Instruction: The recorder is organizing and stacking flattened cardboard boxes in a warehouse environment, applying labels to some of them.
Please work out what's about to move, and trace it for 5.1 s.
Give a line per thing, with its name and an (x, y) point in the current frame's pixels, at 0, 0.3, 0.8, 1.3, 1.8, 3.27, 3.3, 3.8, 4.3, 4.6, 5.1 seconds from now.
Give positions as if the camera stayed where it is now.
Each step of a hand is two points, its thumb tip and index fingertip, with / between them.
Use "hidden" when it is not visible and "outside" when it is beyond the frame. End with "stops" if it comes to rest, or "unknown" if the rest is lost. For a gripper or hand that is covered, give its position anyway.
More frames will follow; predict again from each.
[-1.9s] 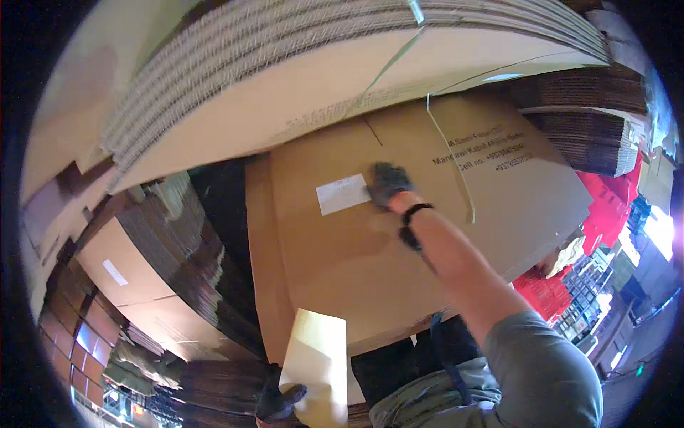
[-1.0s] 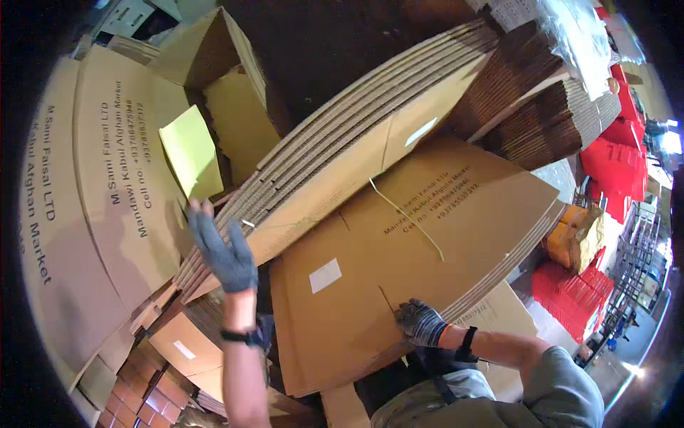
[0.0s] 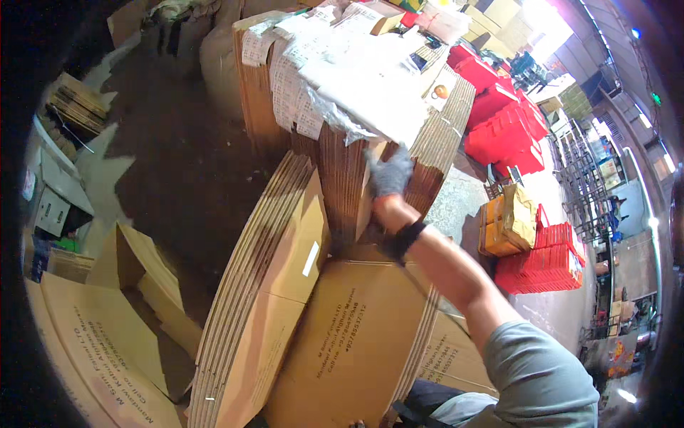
label sheet with yellow backing: (369, 94) (369, 94) (419, 80) (288, 356) outside outside outside outside outside outside outside
white adhesive label: hidden hidden hidden hidden hidden (295, 361) (291, 364) outside outside (301, 412) (304, 416)
left hand: outside/(361, 419) outside/(359, 422) (378, 425)/(367, 416) (264, 406)/(267, 382) outside outside outside outside outside outside outside
right hand: (364, 153)/(397, 147) (390, 132)/(401, 145) (434, 121)/(434, 123) (367, 301)/(366, 303) outside (290, 380)/(290, 379) (290, 392)/(288, 389) outside outside (301, 407)/(304, 396) (304, 414)/(304, 401)

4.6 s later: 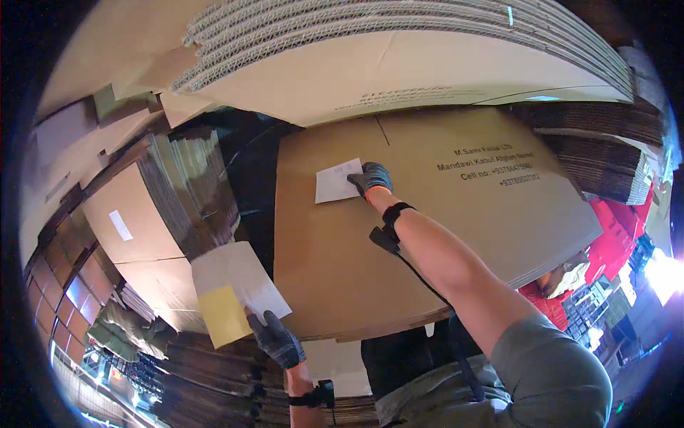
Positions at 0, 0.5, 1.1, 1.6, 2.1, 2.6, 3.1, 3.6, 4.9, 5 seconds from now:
label sheet with yellow backing: (237, 291) (254, 285) (250, 281) (230, 270) (262, 286) (363, 264) (274, 292) (259, 282) (262, 260) (252, 258)
white adhesive label: (340, 181) (337, 188) (343, 188) (520, 101) stops
white adhesive label: hidden hidden hidden hidden hidden outside (338, 211) (326, 189) (544, 108) (544, 108)
flattened printed cardboard box: (417, 214) (417, 214) (417, 214) (414, 208) (379, 89) stops
left hand: (266, 312)/(249, 307) (270, 319)/(253, 312) (272, 316)/(257, 309) (240, 301)/(225, 290) (259, 336)/(233, 312) (305, 329)/(293, 313) (257, 331)/(244, 321) (269, 330)/(253, 322) (274, 306)/(258, 301) (274, 302)/(257, 298)
right hand: (349, 176)/(363, 169) (345, 186)/(358, 173) (312, 206)/(320, 181) (420, 303)/(409, 267) (339, 328)/(297, 289) (320, 320)/(316, 306) (383, 191)/(379, 188) (332, 185)/(340, 173) (430, 241)/(441, 208) (428, 290)/(430, 245)

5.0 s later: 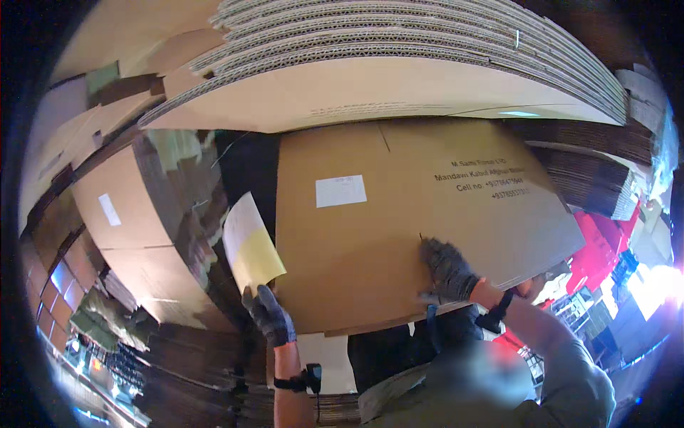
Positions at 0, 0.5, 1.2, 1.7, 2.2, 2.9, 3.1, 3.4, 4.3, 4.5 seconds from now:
label sheet with yellow backing: (251, 244) (239, 262) (288, 302) (352, 276) (368, 294) (348, 253) (364, 330) (367, 327) (355, 324) (354, 320)
white adhesive label: hidden hidden hidden hidden (509, 305) (466, 162) (410, 222) (396, 279) (344, 180) (340, 180)
flattened printed cardboard box: (411, 219) (423, 215) (423, 98) stops
left hand: (270, 289)/(252, 284) (203, 304)/(203, 295) (264, 359)/(230, 335) (331, 287)/(321, 271) (342, 284)/(330, 266) (307, 281)/(289, 266) (352, 291)/(345, 264) (325, 268)/(331, 251) (344, 359)/(344, 340) (344, 356)/(341, 339)
right hand: (422, 288)/(427, 244) (407, 310)/(406, 280) (326, 240)/(321, 215) (358, 256)/(356, 181) (363, 263)/(356, 240) (454, 163)/(453, 159) (366, 263)/(362, 249) (364, 281)/(351, 227) (349, 189)/(362, 181) (352, 187)/(364, 181)

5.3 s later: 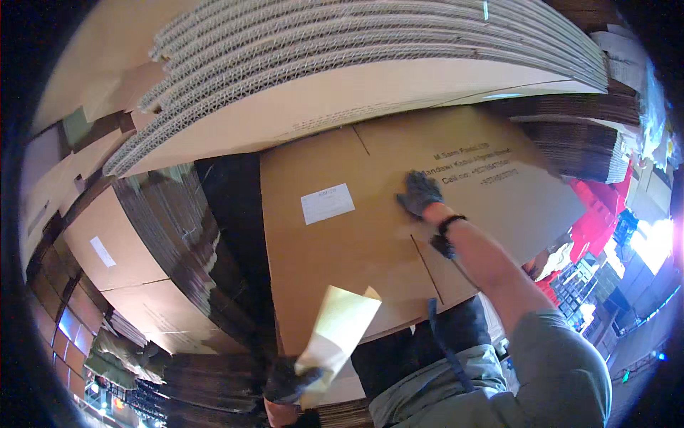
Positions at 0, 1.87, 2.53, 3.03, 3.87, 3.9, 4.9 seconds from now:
label sheet with yellow backing: (338, 337) (324, 353) (346, 347) (350, 337) (300, 319) (299, 321) (294, 321)
white adhesive label: hidden (354, 338) (384, 346) (401, 357) (348, 188) (346, 191) (357, 200)
left hand: (322, 380)/(318, 367) (283, 374)/(284, 339) (299, 360)/(304, 337) (296, 345)/(303, 329) (276, 344)/(274, 336) (276, 345)/(274, 337) (270, 342)/(268, 332)
right hand: (399, 197)/(410, 175) (361, 302)/(326, 267) (387, 302)/(364, 280) (398, 298)/(389, 286) (349, 191)/(364, 170) (348, 192)/(363, 171) (365, 198)/(375, 179)

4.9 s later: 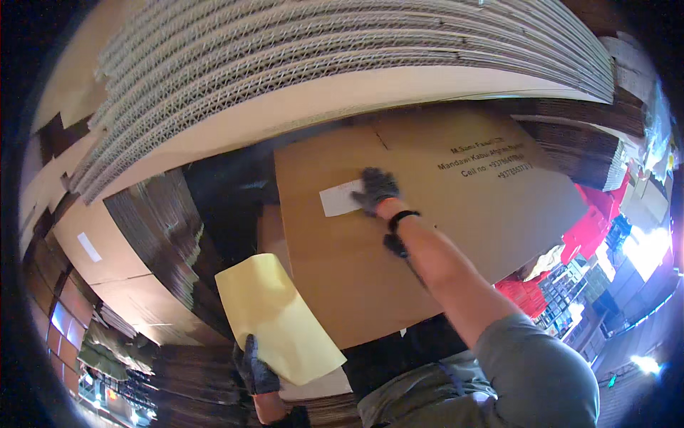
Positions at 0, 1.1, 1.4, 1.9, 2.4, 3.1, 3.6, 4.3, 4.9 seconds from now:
label sheet with yellow backing: (276, 318) (234, 335) (233, 394) (539, 399) hidden outside outside hidden hidden
white adhesive label: (343, 198) (355, 237) (355, 237) (355, 237) hidden hidden hidden hidden hidden
flattened printed cardboard box: (415, 214) (436, 216) (491, 191) (541, 118) (541, 118) (541, 118) hidden hidden hidden
bundle of flattened cardboard boxes: (492, 9) (492, 9) (492, 9) (492, 9) (492, 9) (509, 15) (493, 12) (403, 123) hidden
bundle of flattened cardboard boxes: hidden hidden hidden hidden hidden (428, 72) (436, 119) (412, 190) (323, 244)
left hand: (251, 339)/(250, 329) (221, 351)/(222, 335) (215, 398)/(200, 368) outside/(459, 391) (513, 319)/(496, 306) (505, 104)/(510, 29) (495, 147)/(492, 99) (489, 214)/(473, 193) unknown
right hand: (354, 193)/(366, 174) (367, 300)/(353, 276) (443, 217)/(443, 201) (557, 389)/(528, 309) unknown

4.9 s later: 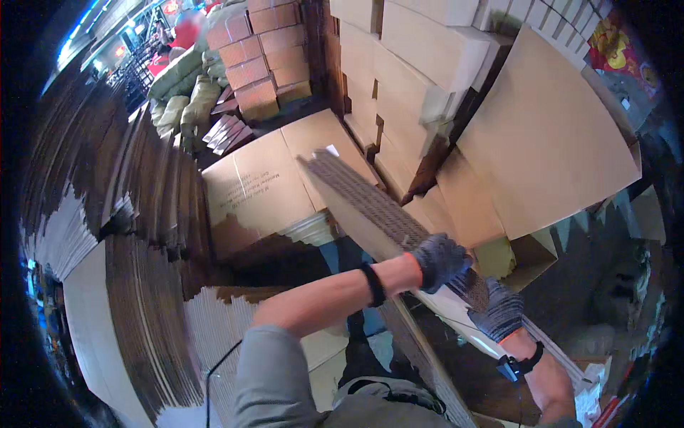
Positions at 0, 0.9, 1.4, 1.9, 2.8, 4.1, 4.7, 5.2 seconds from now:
bundle of flattened cardboard boxes: (433, 262) (296, 212) (286, 167) (338, 167) (324, 143) (296, 176) stops
bundle of flattened cardboard boxes: (422, 358) (422, 358) (422, 358) (422, 358) (422, 358) (414, 316) (432, 308) (329, 315)
left hand: (440, 273)/(457, 260) (229, 226)/(223, 195) (239, 147)/(221, 128) (327, 276)/(319, 267) (299, 240)/(316, 232) (381, 279)/(385, 267) (444, 313)/(445, 310) (276, 253)/(282, 227)
right hand: (468, 312)/(482, 283) (351, 183)/(342, 158) (300, 116)/(293, 84) (442, 163)/(450, 155) (364, 88)/(375, 87) (436, 373)/(461, 353) (483, 378)/(494, 359) (436, 299)/(434, 279)

